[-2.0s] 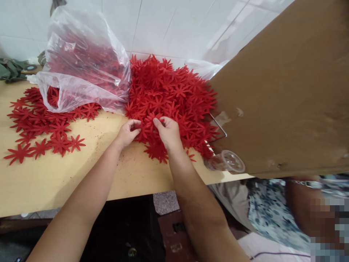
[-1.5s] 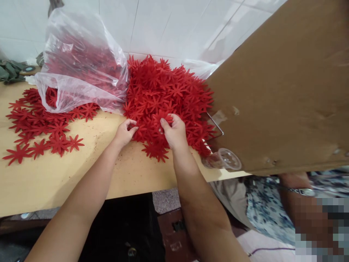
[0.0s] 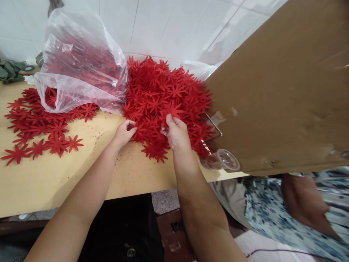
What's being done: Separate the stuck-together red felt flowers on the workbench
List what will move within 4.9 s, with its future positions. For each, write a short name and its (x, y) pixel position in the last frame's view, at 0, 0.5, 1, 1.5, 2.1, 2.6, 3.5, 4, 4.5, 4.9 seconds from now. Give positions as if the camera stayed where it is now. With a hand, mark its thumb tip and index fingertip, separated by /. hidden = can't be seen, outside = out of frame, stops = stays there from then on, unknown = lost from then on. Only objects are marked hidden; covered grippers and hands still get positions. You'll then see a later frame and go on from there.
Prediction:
left hand: (137, 128)/(136, 127) (137, 129)/(136, 127) (137, 129)/(136, 127) (137, 130)/(137, 127) (137, 129)/(136, 127) (137, 129)/(136, 127) (139, 130)/(138, 127) (138, 122)/(138, 122) (145, 130)/(141, 131) (143, 126)/(137, 129)
right hand: (165, 113)/(167, 122) (193, 107)/(171, 119) (166, 119)/(170, 116) (157, 128)/(163, 120) (157, 126)/(161, 124) (168, 119)/(173, 117) (147, 124)/(157, 111) (147, 123)/(147, 129) (149, 121)/(152, 132) (144, 123)/(143, 126)

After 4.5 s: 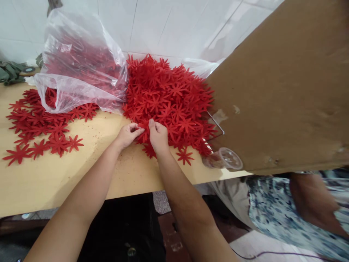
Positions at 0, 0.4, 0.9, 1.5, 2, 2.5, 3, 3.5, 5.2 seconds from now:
right hand: (149, 120)/(152, 131) (144, 123)/(143, 125) (152, 119)/(156, 112) (158, 118)/(167, 112) (158, 117)/(158, 125) (183, 106)/(167, 121) (167, 113)/(166, 118) (147, 124)/(146, 125) (84, 144)/(85, 136)

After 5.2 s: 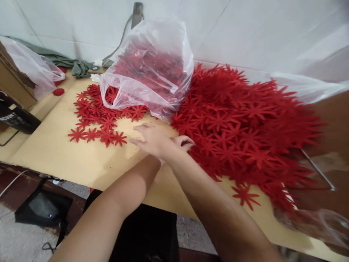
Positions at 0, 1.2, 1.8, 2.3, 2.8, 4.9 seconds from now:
stack of red felt flowers: (107, 136) (161, 115) (176, 131) (176, 120) (169, 136) hidden
right hand: (131, 139)/(132, 131) (163, 117)/(163, 114) (183, 125)/(178, 125) (182, 120)/(171, 119) (168, 132)/(159, 131) (178, 120)/(170, 109)

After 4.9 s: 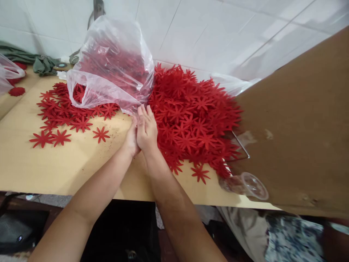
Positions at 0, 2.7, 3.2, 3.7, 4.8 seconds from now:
left hand: (136, 116)/(149, 110) (138, 123)/(148, 115) (138, 118)/(149, 113) (137, 120)/(148, 113) (126, 129)/(137, 119)
right hand: (141, 117)/(136, 107) (146, 116)/(143, 108) (139, 121)/(137, 115) (139, 119)/(134, 113) (129, 136)/(136, 120)

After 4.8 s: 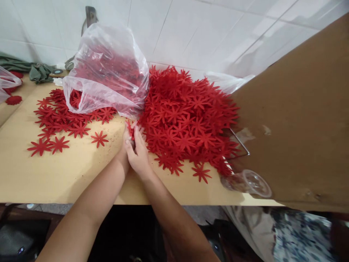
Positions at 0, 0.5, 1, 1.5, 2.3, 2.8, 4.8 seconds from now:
stack of red felt flowers: (131, 131) (144, 122) (153, 131) (141, 126) (146, 123) (144, 125) (145, 127)
clear plastic cup with straw: (248, 183) (248, 183) (248, 183) (248, 183) (253, 181) (241, 177) (242, 170)
left hand: (124, 133)/(134, 122) (142, 120)/(154, 122) (156, 132)/(157, 127) (151, 127)/(150, 126) (157, 127)/(153, 124) (154, 129)/(152, 127) (158, 131)/(159, 131)
right hand: (127, 140)/(134, 124) (154, 126)/(154, 124) (159, 130)/(162, 124) (171, 131)/(171, 124) (232, 180)/(244, 185) (230, 177)/(230, 181) unknown

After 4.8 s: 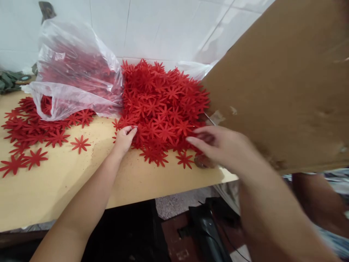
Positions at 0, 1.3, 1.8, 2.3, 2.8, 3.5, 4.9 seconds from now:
stack of red felt flowers: (125, 127) (130, 127) (135, 126) (124, 121) (133, 126) (139, 128) (138, 128)
left hand: (138, 129)/(140, 129) (129, 124)/(133, 126) (137, 126)/(136, 129) (124, 123)/(124, 125) (134, 128)/(133, 127) (136, 127)/(139, 129) (134, 126)/(136, 122)

